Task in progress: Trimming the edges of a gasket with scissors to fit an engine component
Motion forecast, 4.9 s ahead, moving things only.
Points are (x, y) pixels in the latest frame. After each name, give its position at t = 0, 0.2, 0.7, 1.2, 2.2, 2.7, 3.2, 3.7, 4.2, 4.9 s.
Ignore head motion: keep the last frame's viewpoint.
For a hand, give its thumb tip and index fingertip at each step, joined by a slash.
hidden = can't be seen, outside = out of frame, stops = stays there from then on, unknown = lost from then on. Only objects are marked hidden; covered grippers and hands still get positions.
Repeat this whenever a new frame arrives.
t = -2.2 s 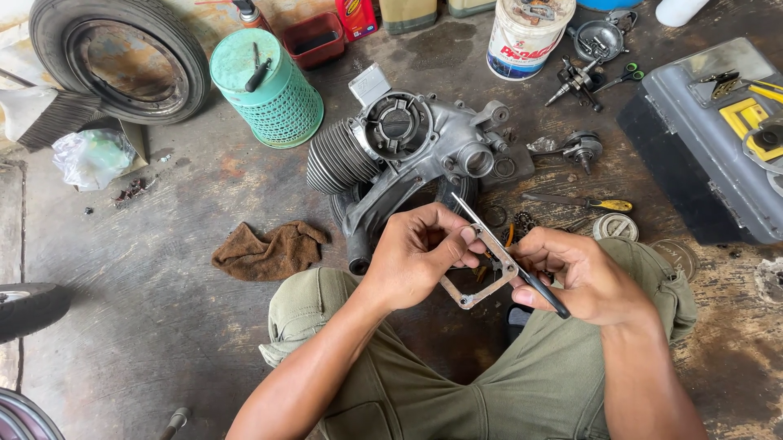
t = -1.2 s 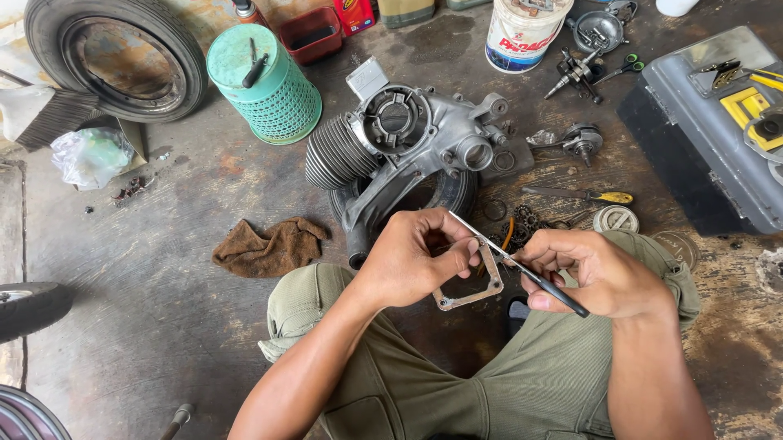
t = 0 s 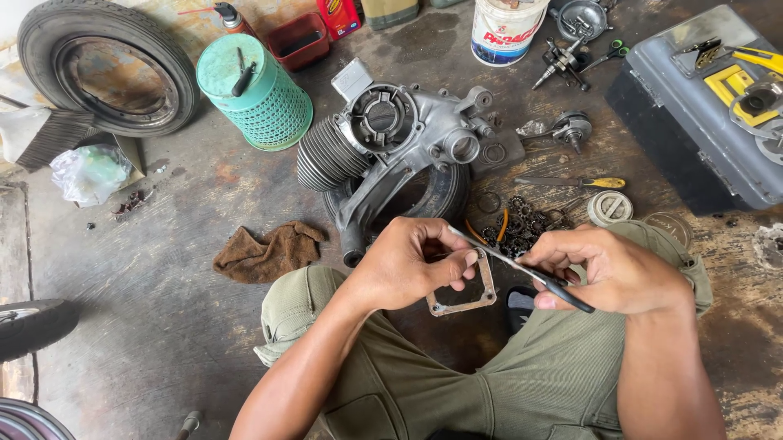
square brown gasket: (461, 280) (465, 278) (455, 267) (469, 245) (456, 229) (447, 223) (448, 218) stops
black-handled scissors: (520, 268) (538, 214) (506, 213) (535, 197) (504, 223) (508, 223) stops
left hand: (466, 264)/(467, 266) (468, 261)/(469, 263) (468, 237)/(468, 249) (464, 243)/(462, 236) (444, 205)/(446, 200) (430, 199)/(449, 196) stops
right hand: (543, 307)/(530, 280) (538, 266)/(527, 223) (494, 261)/(499, 218) (503, 241)/(521, 202) (507, 254)/(513, 210) (526, 253)/(517, 211) (522, 248)/(522, 213) (533, 249)/(529, 208) (532, 239)/(531, 207) (533, 243)/(529, 209)

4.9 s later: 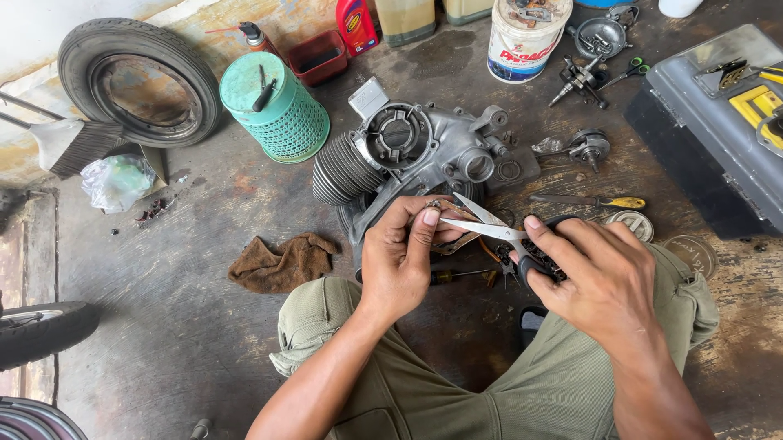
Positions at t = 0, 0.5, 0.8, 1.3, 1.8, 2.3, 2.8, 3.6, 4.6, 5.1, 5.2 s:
square brown gasket: (448, 227) (447, 228) (447, 227) (447, 228) (450, 229) (457, 237) (462, 242) (468, 245) stops
left hand: (433, 214)/(447, 206) (432, 214)/(443, 208) (432, 214)/(445, 207) (434, 216)/(446, 210) (435, 217)/(448, 210) (443, 223)/(455, 215) (451, 226)/(463, 220) (457, 229)/(468, 235) (461, 234)/(473, 230) (460, 234)/(471, 237) (463, 235)/(476, 237)

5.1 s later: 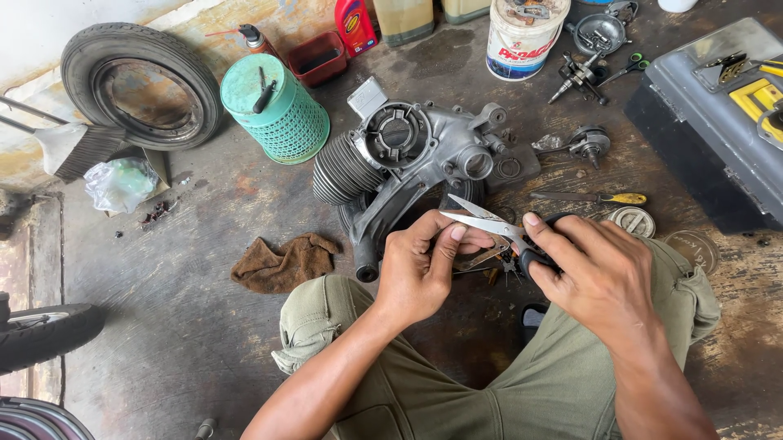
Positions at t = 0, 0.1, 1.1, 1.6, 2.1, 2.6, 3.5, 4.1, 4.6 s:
square brown gasket: (469, 243) (470, 245) (468, 246) (469, 247) (470, 250) (469, 247) (448, 256) stops
black-handled scissors: (515, 232) (515, 234) (542, 232) (543, 208) (551, 208) (554, 209) (502, 259) stops
left hand: (459, 231)/(471, 235) (462, 232)/(475, 234) (463, 227)/(473, 222) (470, 229)/(479, 220) (480, 241)/(478, 215) (472, 231)/(468, 211) (464, 241)/(462, 221) stops
right hand: (544, 252)/(531, 221) (542, 251)/(529, 222) (556, 295)/(524, 242) (510, 255)/(525, 212) (513, 250)/(532, 211) (513, 249)/(534, 213) (503, 306)/(494, 269) (493, 306)/(493, 275) (496, 301)/(496, 270)

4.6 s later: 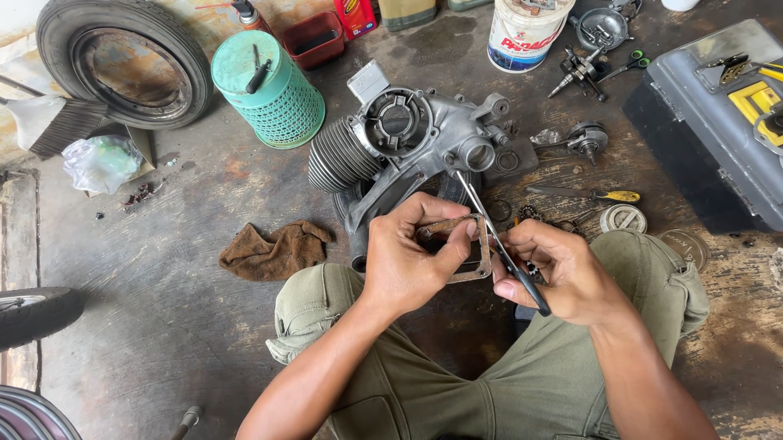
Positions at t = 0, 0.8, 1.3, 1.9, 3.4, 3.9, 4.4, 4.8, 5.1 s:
square brown gasket: (458, 248) (460, 252) (458, 255) (459, 255) (468, 261) (468, 255) (472, 238) (448, 226) (449, 225)
black-handled scissors: (500, 248) (509, 253) (508, 257) (513, 260) (534, 213) (530, 216) (559, 196) (504, 229) (509, 228)
left hand: (471, 228)/(467, 215) (471, 236)/(470, 221) (472, 246)/(445, 225) (473, 249)/(441, 223) (481, 248)/(483, 233) (483, 235)/(489, 235) (484, 225)/(488, 220) (457, 217)/(459, 212) (458, 216)/(459, 212)
right hand: (498, 291)/(499, 261) (513, 297)/(512, 270) (517, 301)/(515, 274) (529, 306)/(506, 264) (506, 260)/(518, 216) (499, 248)/(518, 209) (515, 231)/(536, 197) (503, 250)/(516, 211) (521, 247)/(521, 207)

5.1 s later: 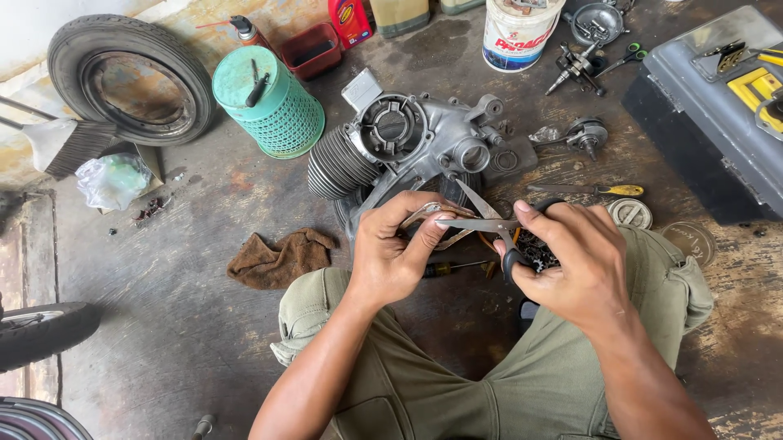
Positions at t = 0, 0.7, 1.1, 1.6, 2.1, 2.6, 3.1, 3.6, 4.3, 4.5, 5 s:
right hand: (518, 245)/(515, 204) (527, 234)/(525, 209) (540, 238)/(530, 205) (528, 234)/(527, 205) (514, 252)/(522, 208) (523, 235)/(529, 201) (541, 230)/(529, 202) (542, 234)/(532, 201) (542, 238)/(528, 204) (531, 234)/(530, 203) (544, 235)/(534, 202)

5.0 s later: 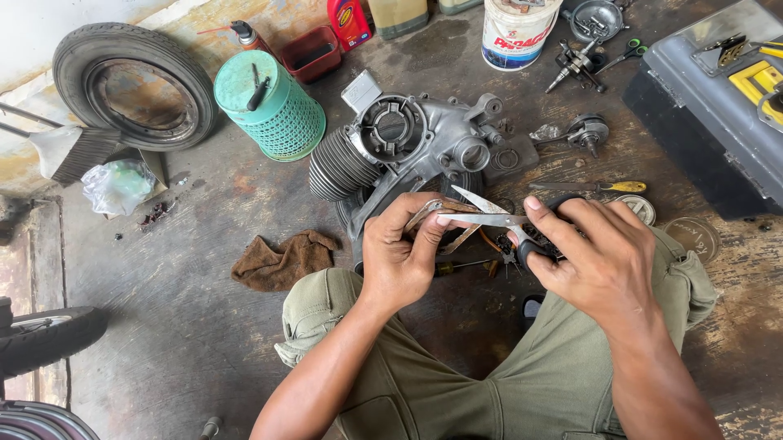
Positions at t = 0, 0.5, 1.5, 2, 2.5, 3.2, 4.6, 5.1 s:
square brown gasket: (443, 226) (445, 228) (444, 222) (455, 237) (471, 253) (472, 246) (450, 241) (450, 245)
black-handled scissors: (516, 221) (519, 222) (522, 212) (538, 213) (543, 210) (544, 208) (511, 222) (515, 227)
left hand: (446, 217)/(448, 207) (445, 218)/(449, 209) (449, 221)/(442, 213) (458, 226)/(450, 207) (482, 237)/(486, 229) (469, 227)/(474, 225) (457, 230)/(459, 217) (455, 234)/(460, 220)
right hand: (543, 235)/(531, 203) (544, 231)/(532, 202) (512, 252)/(533, 202) (515, 262)/(521, 204) (509, 255)/(527, 215) (511, 248)/(528, 213) (541, 241)/(528, 206) (546, 241)/(531, 209)

